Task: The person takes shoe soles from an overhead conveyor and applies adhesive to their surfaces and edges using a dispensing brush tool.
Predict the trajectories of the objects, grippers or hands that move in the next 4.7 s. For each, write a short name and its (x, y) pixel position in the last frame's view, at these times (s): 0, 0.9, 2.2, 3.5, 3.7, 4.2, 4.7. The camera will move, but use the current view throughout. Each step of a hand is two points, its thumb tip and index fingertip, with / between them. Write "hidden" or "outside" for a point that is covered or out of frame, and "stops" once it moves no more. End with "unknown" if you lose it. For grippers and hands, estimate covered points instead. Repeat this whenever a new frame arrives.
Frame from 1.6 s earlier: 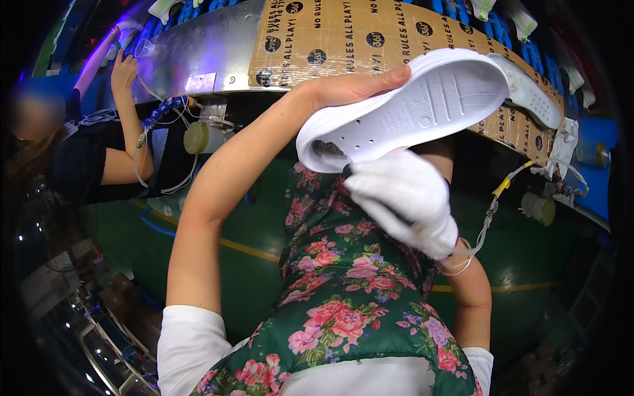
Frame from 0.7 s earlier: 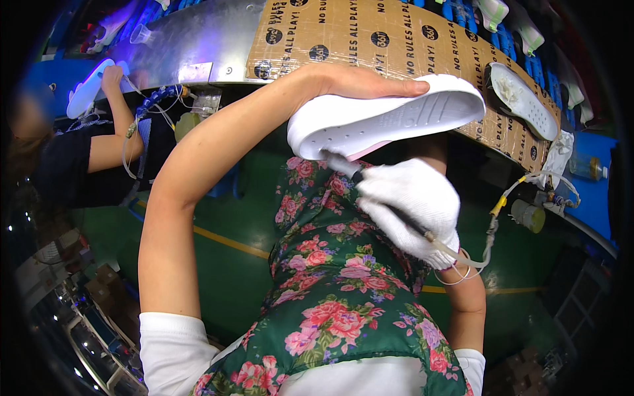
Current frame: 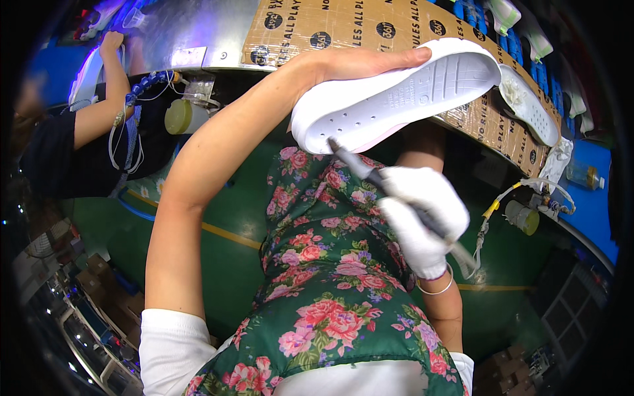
glue dispensing brush with tube: (376, 178) (426, 145) (416, 112) (381, 123) (412, 125) (378, 145) (397, 127)
white and pink shoe sole: (396, 100) (367, 108) (383, 107) (375, 71) (355, 59) (384, 18) (401, 24)
left hand: (438, 61)/(414, 78) (319, 80)/(367, 83) (339, 137)/(399, 130) (304, 81)/(399, 75) (293, 71)/(387, 63) (294, 32)/(426, 43) (304, 24)/(414, 25)
right hand: (383, 200)/(392, 180) (420, 167)/(431, 147) (404, 142)/(427, 120) (379, 156)/(389, 139) (403, 150)/(423, 135) (382, 174)/(389, 159) (399, 157)/(414, 138)

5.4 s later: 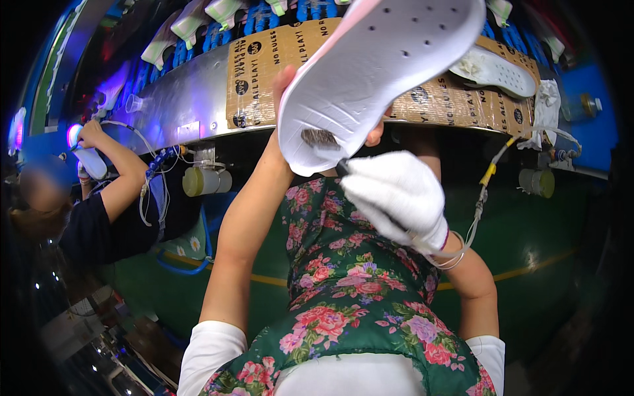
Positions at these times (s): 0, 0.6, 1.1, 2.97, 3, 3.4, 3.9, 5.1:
glue dispensing brush with tube: (344, 168) (336, 202) (324, 203) (416, 123) (419, 122) (449, 121) (342, 148) (318, 125)
white and pink shoe sole: (367, 74) (392, 89) (360, 71) hidden hidden hidden hidden hidden
white and pink shoe sole: hidden hidden hidden hidden hidden (200, 123) (341, 195) (321, 146)
left hand: (271, 63)/(382, 76) (291, 53)/(388, 72) (264, 63)/(363, 59) unknown
right hand: (361, 188)/(355, 179) (353, 226)/(346, 207) (335, 216)/(330, 197) (429, 122)/(427, 111) (431, 122)/(430, 111) (458, 124)/(459, 100) (351, 157)/(348, 137) (338, 152)/(327, 133)

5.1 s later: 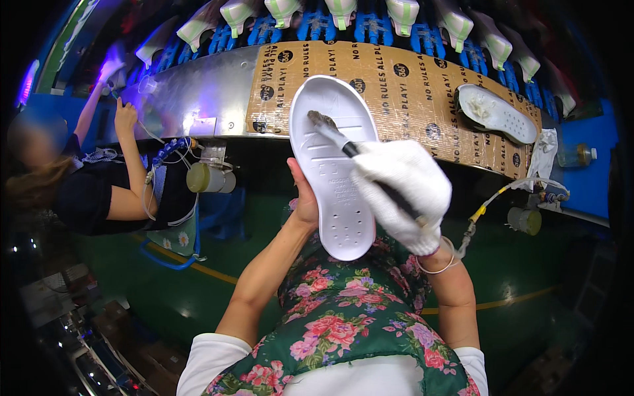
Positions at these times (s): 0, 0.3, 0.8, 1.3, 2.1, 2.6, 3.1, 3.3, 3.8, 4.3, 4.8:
glue dispensing brush with tube: (353, 151) (348, 168) (313, 204) (318, 193) (319, 225) (327, 202) (325, 226) (329, 215) (340, 213) (399, 175) (387, 192)
white and pink shoe sole: (337, 166) (323, 162) (293, 133) (281, 121) (307, 122) (361, 131) (368, 163) (367, 166) (368, 158) (371, 142) (342, 162)
left hand: (278, 158)/(344, 136) (261, 155)/(327, 124) (238, 142)/(332, 125) (231, 124)/(310, 103) (240, 99)/(339, 94) (306, 81)/(384, 126) (401, 124)/(386, 137) (406, 136)/(388, 137) (411, 127)/(394, 122) (357, 85)/(400, 112) (311, 148)/(350, 148)
right hand: (364, 178)/(361, 161) (354, 196)/(351, 177) (331, 226)/(320, 215) (329, 217)/(328, 229) (336, 236)/(331, 225) (340, 222)/(332, 212) (340, 238)/(334, 227) (340, 234)/(333, 224) (352, 233)/(342, 221) (407, 187)/(410, 171) (376, 201)/(379, 184)

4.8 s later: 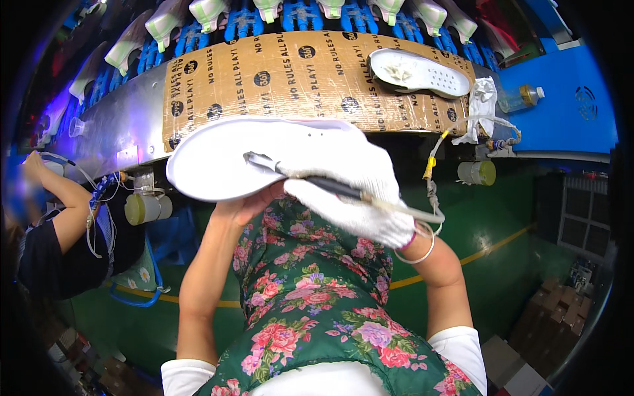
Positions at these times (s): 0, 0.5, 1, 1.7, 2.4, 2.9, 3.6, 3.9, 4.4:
glue dispensing brush with tube: (302, 176) (287, 170) (254, 152) (262, 164) (270, 172) (266, 179) (263, 208) (267, 221) (273, 222)
white and pink shoe sole: (266, 156) (263, 150) (284, 141) (274, 136) (247, 120) (240, 110) (247, 103) (260, 97) (313, 104)
left hand: (231, 149)/(271, 140) (214, 174)/(286, 128) (253, 185)/(303, 152) (244, 172)/(305, 137) (212, 155)/(284, 110) (200, 141)/(282, 97) (191, 125)/(277, 91) (188, 106)/(291, 83) (219, 77)/(312, 91)
right hand: (294, 189)/(290, 170) (299, 192)/(293, 173) (266, 183)/(255, 157) (277, 187)/(277, 167) (280, 196)/(282, 176) (283, 204)/(272, 192) (277, 228)/(267, 219) (282, 240)/(274, 226) (292, 241)/(284, 225)

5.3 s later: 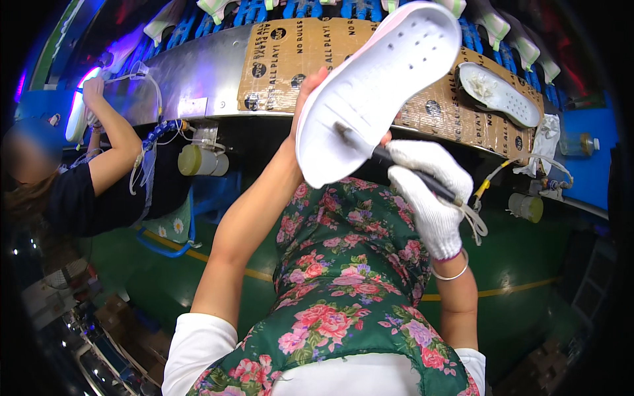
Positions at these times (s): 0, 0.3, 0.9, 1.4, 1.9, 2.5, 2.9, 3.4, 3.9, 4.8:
glue dispensing brush with tube: (383, 156) (421, 113) (498, 146) (523, 173) (497, 102) (502, 172) (442, 162) (429, 146) (481, 128) (350, 108)
white and pink shoe sole: (374, 94) (372, 111) (405, 103) (428, 102) (423, 124) hidden hidden hidden hidden hidden
white and pink shoe sole: hidden hidden hidden hidden hidden hidden hidden hidden (199, 83) (332, 147)
left hand: (316, 65)/(387, 79) (327, 80)/(394, 95) (346, 89)/(429, 96) (359, 90)/(443, 116) (370, 117)/(432, 133) unknown
right hand: (391, 173)/(396, 156) (428, 133)/(433, 115) (525, 178)/(509, 141) (536, 190)/(531, 171) (491, 134)/(504, 114) (508, 179)/(512, 169) (448, 162)/(449, 152) (438, 148)/(439, 137) (490, 147)/(497, 118) (360, 134)/(365, 107)

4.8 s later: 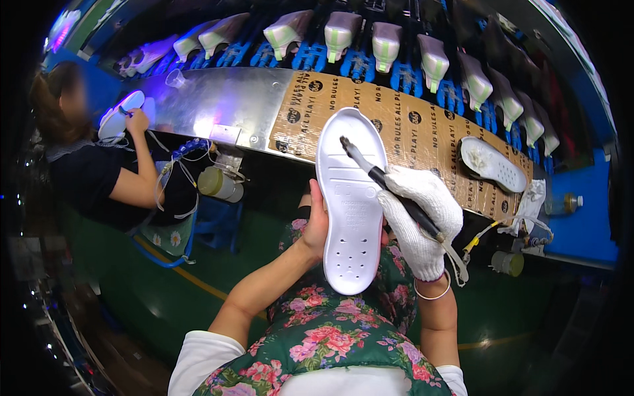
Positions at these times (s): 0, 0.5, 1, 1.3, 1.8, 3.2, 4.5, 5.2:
glue dispensing brush with tube: (379, 177) (351, 207) (372, 185) (364, 200) (333, 220) (332, 237) (333, 248) (341, 233)
white and pink shoe sole: (352, 201) (358, 209) (347, 193) (334, 189) (321, 161) (335, 145) (364, 198) (366, 181)
left hand: (305, 177)/(379, 189) (315, 194)/(365, 183) (292, 180)/(360, 170) (279, 175)/(350, 162) (267, 158)/(359, 167) (270, 115)/(364, 127) (405, 173)/(385, 175) (402, 148)/(389, 162)
right hand: (382, 197)/(391, 179) (362, 229)/(358, 216) (373, 214)/(377, 196) (368, 221)/(370, 205) (342, 245)/(340, 232) (340, 257)/(339, 247) (351, 260)/(344, 250) (350, 257)/(348, 243)

